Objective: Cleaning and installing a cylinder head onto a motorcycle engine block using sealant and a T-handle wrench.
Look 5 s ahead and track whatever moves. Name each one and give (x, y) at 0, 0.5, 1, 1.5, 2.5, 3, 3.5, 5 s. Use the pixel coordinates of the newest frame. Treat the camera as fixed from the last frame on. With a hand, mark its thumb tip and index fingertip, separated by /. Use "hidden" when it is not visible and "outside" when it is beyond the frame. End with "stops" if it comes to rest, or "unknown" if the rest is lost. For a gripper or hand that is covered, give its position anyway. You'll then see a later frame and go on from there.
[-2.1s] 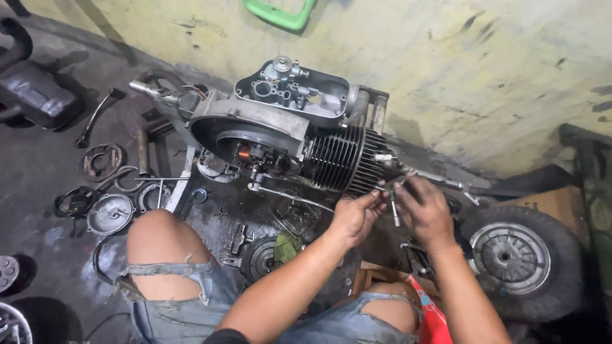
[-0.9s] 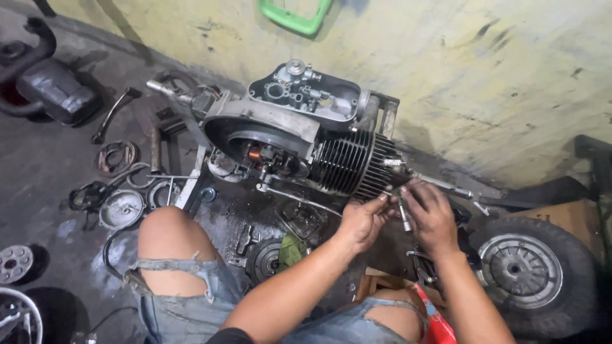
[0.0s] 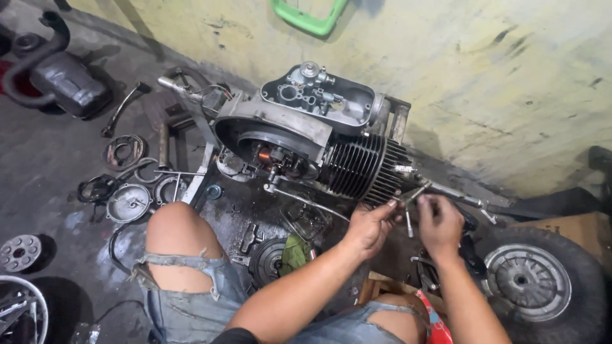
right hand: (422, 198)/(423, 199) (418, 210)/(423, 194) (412, 215)/(411, 197) (419, 212)/(412, 196) (426, 204)/(425, 221) (418, 202)/(425, 206) (423, 200)/(422, 204) (415, 191)/(410, 208)

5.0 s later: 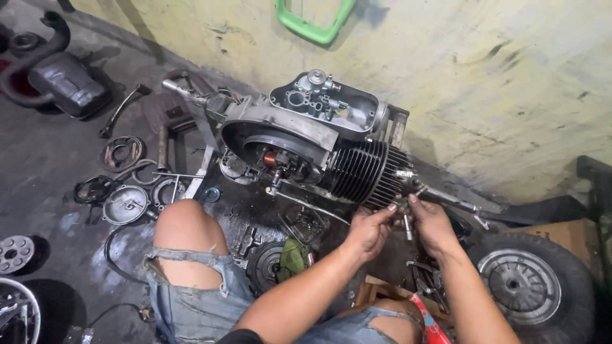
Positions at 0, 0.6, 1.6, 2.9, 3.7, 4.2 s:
right hand: (414, 194)/(409, 210) (411, 195)/(407, 214) (409, 206)/(415, 224) (408, 213)/(408, 214) (406, 195)/(408, 212) (411, 201)/(407, 220)

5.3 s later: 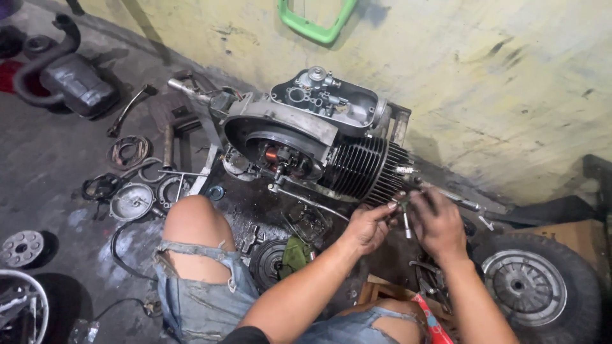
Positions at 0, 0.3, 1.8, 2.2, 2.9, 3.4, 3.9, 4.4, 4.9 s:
Y-shaped metal socket wrench: (404, 204) (407, 204) (442, 175) (441, 175) (438, 183) (441, 177) (433, 178) (439, 175) (434, 177)
left hand: (399, 205)/(394, 201) (402, 208)/(395, 204) (430, 169)/(430, 169) (424, 173)/(435, 170) (424, 172)/(428, 175) (430, 174)/(433, 176) (427, 172)/(422, 175) (435, 170)/(430, 174) (426, 169)/(434, 169)
right hand: (412, 212)/(417, 198) (413, 196)/(408, 220) (448, 166)/(442, 181) (453, 185)/(454, 169) (443, 183)/(439, 182) (452, 172)/(449, 180) (444, 180)/(447, 183) (449, 167)/(445, 174) (447, 176)/(450, 177)

